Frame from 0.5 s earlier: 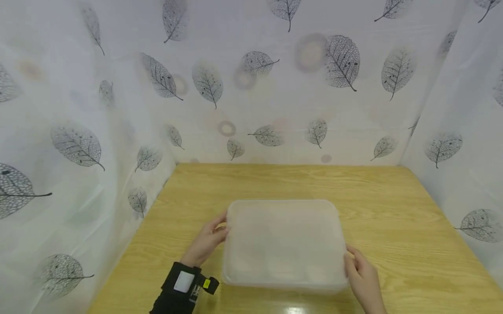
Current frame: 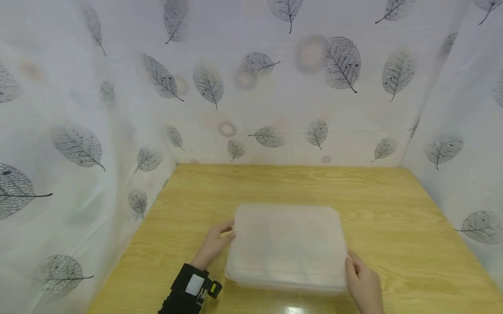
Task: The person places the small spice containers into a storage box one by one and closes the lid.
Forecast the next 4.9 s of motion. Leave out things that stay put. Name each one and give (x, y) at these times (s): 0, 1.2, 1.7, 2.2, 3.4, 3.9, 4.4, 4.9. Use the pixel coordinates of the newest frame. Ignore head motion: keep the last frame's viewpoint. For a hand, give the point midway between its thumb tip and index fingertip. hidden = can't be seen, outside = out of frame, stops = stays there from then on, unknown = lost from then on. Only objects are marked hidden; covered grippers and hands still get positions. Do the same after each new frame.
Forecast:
left hand: (235, 227) (236, 228) (234, 242) (235, 242) (246, 221) (246, 220) (241, 226) (239, 252)
right hand: (348, 253) (348, 256) (348, 259) (347, 254) (332, 223) (334, 220) (332, 228) (340, 264)

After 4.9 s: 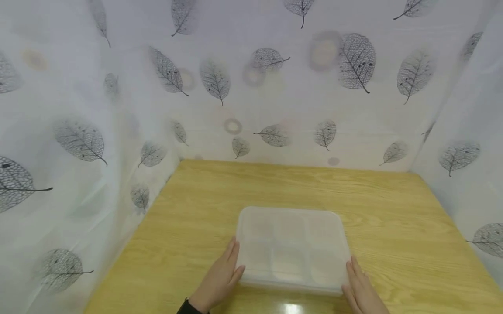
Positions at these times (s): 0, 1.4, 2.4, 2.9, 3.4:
translucent plastic lid: (292, 247) (291, 228) (289, 221) (290, 221) hidden
translucent storage box holding spice containers: (292, 255) (291, 236) (289, 229) (290, 229) hidden
left hand: (241, 255) (245, 238) (245, 229) (246, 229) unknown
right hand: (346, 272) (339, 255) (336, 245) unknown

